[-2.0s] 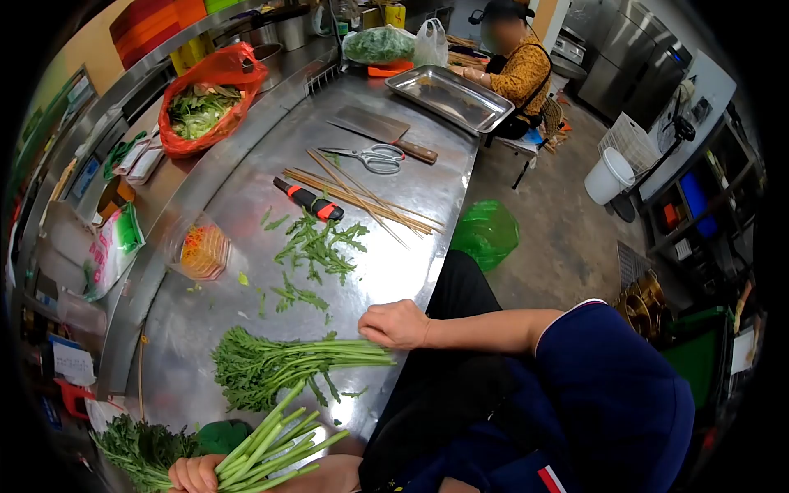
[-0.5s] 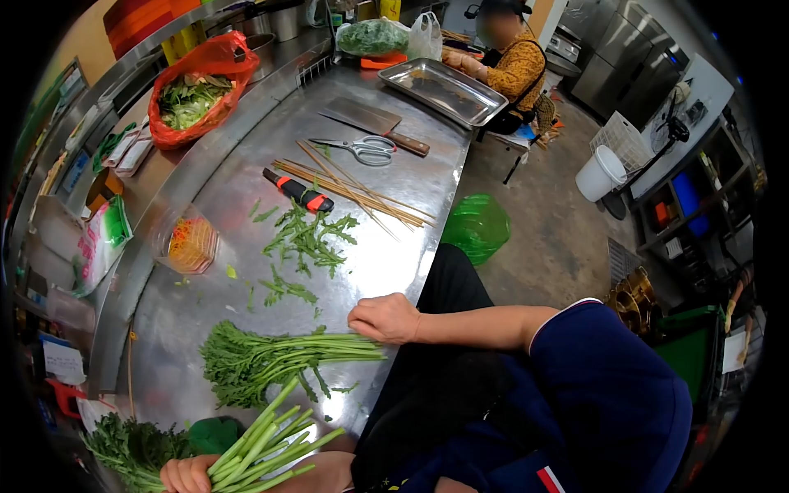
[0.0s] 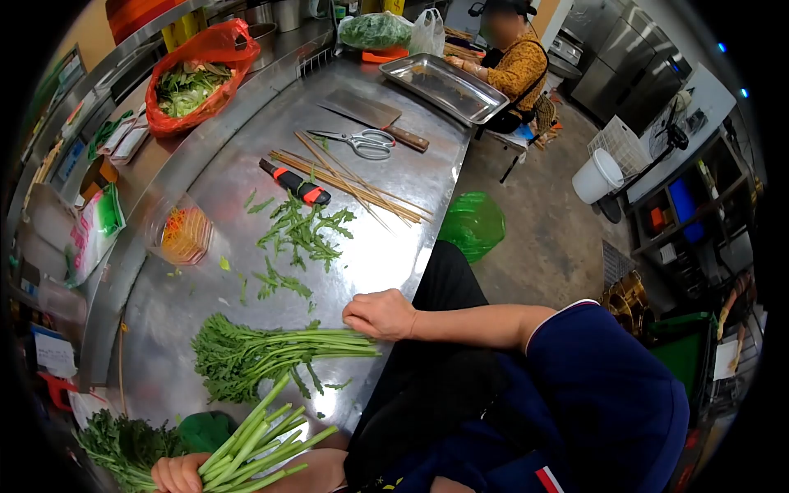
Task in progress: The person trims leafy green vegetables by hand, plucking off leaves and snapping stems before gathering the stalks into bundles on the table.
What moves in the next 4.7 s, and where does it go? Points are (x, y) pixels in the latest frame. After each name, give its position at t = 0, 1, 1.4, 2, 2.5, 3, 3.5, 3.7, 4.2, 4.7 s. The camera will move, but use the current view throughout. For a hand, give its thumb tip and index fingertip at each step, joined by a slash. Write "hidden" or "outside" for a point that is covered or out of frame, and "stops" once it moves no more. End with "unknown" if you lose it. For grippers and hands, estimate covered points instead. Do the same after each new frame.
large bunch of leafy greens: (191, 466) (206, 475) (205, 487) (195, 447) (344, 455) (554, 438) (601, 423) (620, 422) outside outside
left hand: outside outside outside (153, 470)/(175, 476) outside (611, 440)/(587, 464) (672, 414)/(643, 447) (692, 409)/(664, 436) outside outside
right hand: (350, 321)/(353, 317) (420, 297)/(419, 291) (435, 297)/(436, 291) (488, 325)/(490, 316) (410, 328)/(404, 319) (412, 347)/(404, 335) (449, 342)/(445, 342) (473, 351)/(467, 353) (533, 304)/(525, 301) (496, 241)/(488, 244)

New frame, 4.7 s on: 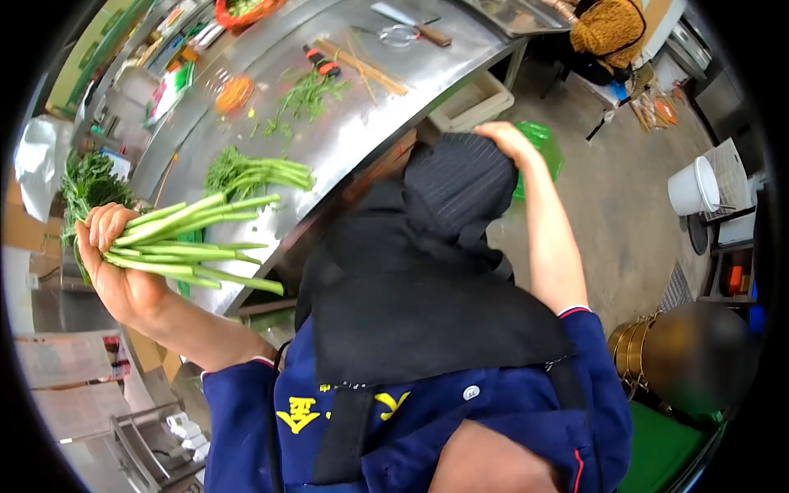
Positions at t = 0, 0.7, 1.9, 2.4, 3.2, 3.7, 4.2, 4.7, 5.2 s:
large bunch of leafy greens: (136, 237) (189, 136) (195, 183) (146, 250) (178, 175) (185, 159) (218, 136) stops
loose pile of leafy stalks: (250, 173) (250, 173) (250, 173) (221, 172) (230, 103) stops
long thick leafy stalk: hidden hidden hidden hidden hidden (255, 70) (231, 102) (235, 109) (235, 114)
left hand: (80, 223)/(91, 240) (203, 122)/(215, 131) (203, 171)/(223, 168) (143, 246)/(148, 252) (181, 168)/(187, 167) (199, 144)/(207, 147) (249, 125)/(253, 126) (255, 128)/(253, 130) (244, 132)/(249, 130)
right hand: (473, 128)/(472, 134) (401, 88)/(406, 85) (237, 204)/(236, 192) (266, 174)/(254, 157) (306, 119)/(307, 115) (283, 88)/(287, 85) (261, 117)/(260, 119) (253, 119)/(258, 122) (256, 110)/(255, 121)

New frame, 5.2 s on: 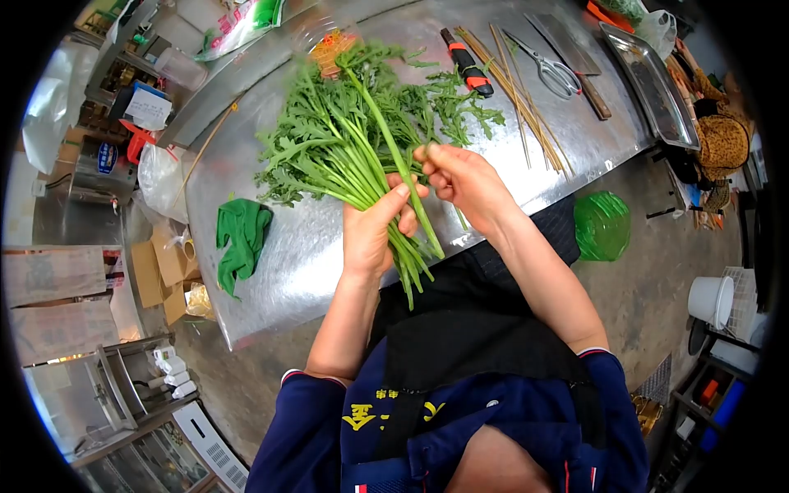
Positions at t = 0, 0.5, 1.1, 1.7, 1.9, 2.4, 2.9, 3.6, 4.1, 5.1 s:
large bunch of leafy greens: (345, 170) (349, 176) (334, 171) (307, 179) (308, 181) (283, 215) (283, 227) (326, 182) (322, 175) (306, 181)
long thick leafy stalk: (390, 143) (386, 148) (402, 108) (338, 167) (339, 171) hidden hidden hidden hidden hidden
thin leafy stalk: hidden hidden hidden hidden hidden hidden hidden (371, 152) (358, 117) (349, 173)
left hand: (403, 186)/(407, 178) (405, 188)/(404, 186) (397, 187)/(401, 179) (366, 188)/(375, 172) (366, 192)/(376, 184) (315, 204)/(332, 204) (303, 213)/(300, 206) (379, 191)/(377, 180) (374, 185)/(378, 174) (355, 177)/(367, 174)
right hand: (426, 153)/(417, 165) (411, 173)/(420, 168) (411, 157)/(397, 155) (407, 212)/(405, 204) (404, 220)/(403, 219) (454, 185)/(453, 182) (470, 150)/(471, 146) (410, 215)/(416, 208) (417, 187)/(417, 176) (405, 215)/(404, 195)

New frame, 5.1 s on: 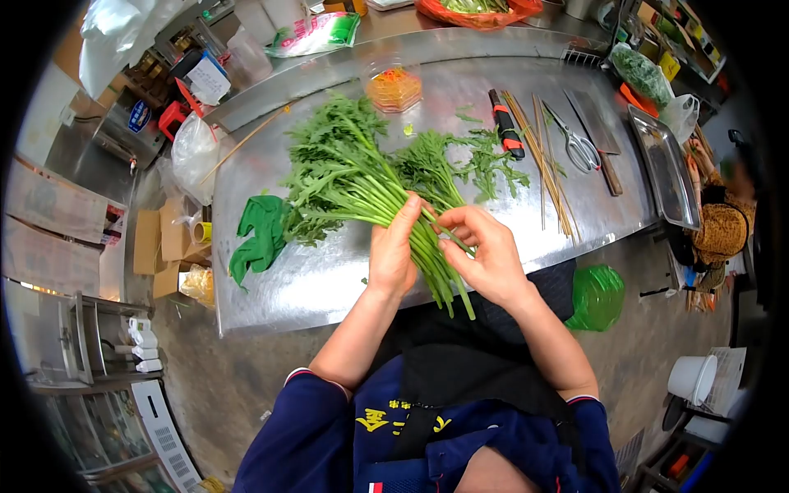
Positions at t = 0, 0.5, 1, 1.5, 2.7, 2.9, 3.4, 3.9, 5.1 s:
large bunch of leafy greens: (367, 191) (364, 198) (386, 186) (384, 201) (346, 225) (334, 216) (350, 217) (389, 204) (400, 191)
pale green leafy stalk: hidden hidden hidden hidden hidden hidden (497, 154) (479, 161) (431, 199)
left hand: (412, 199)/(420, 199) (404, 203)/(413, 206) (455, 223)/(458, 226) (451, 236)/(454, 242) (352, 206)/(361, 211) (346, 203)/(354, 210) (370, 205)/(372, 205) (429, 203)/(430, 197) (428, 218)/(437, 210)
right hand: (446, 240)/(449, 224) (454, 230)/(452, 220) (408, 153)/(417, 146) (381, 158)/(381, 137) (479, 237)/(483, 232) (483, 231)/(489, 228) (511, 184)/(512, 177) (490, 199)/(491, 189) (439, 191)/(432, 194)

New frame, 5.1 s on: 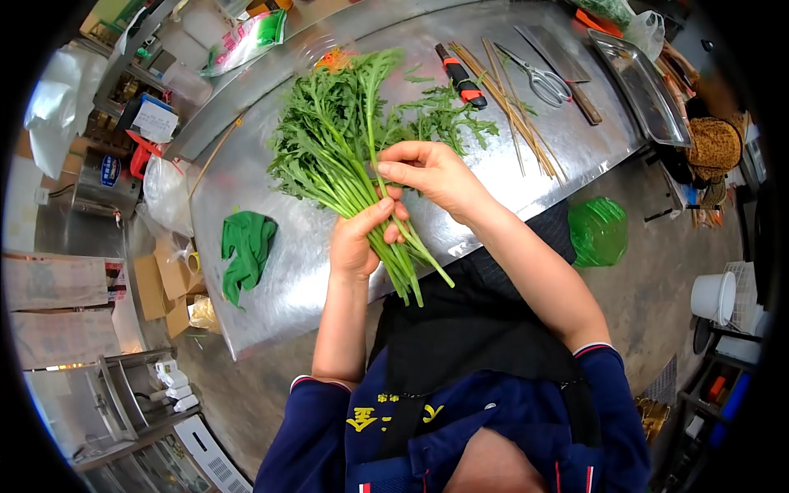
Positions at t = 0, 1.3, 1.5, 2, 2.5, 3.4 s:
large bunch of leafy greens: (345, 179) (302, 211) (318, 208) (278, 235) (292, 228) (350, 183)
pale green leafy stalk: (380, 179) (338, 202) (342, 208) (292, 227) (292, 201) hidden
slender leafy stalk: hidden hidden hidden (453, 136) (495, 167) (508, 157)
left hand: (382, 199)/(391, 188) (330, 200)/(341, 187) (334, 205)/(344, 194) (286, 226)/(293, 220) (303, 219)/(309, 207) (392, 184)/(398, 173)
right hand: (384, 169)/(379, 173) (428, 160)/(425, 154) (382, 214)/(367, 190) (463, 163)/(450, 154) (508, 167)/(498, 161) (450, 219)/(439, 213)

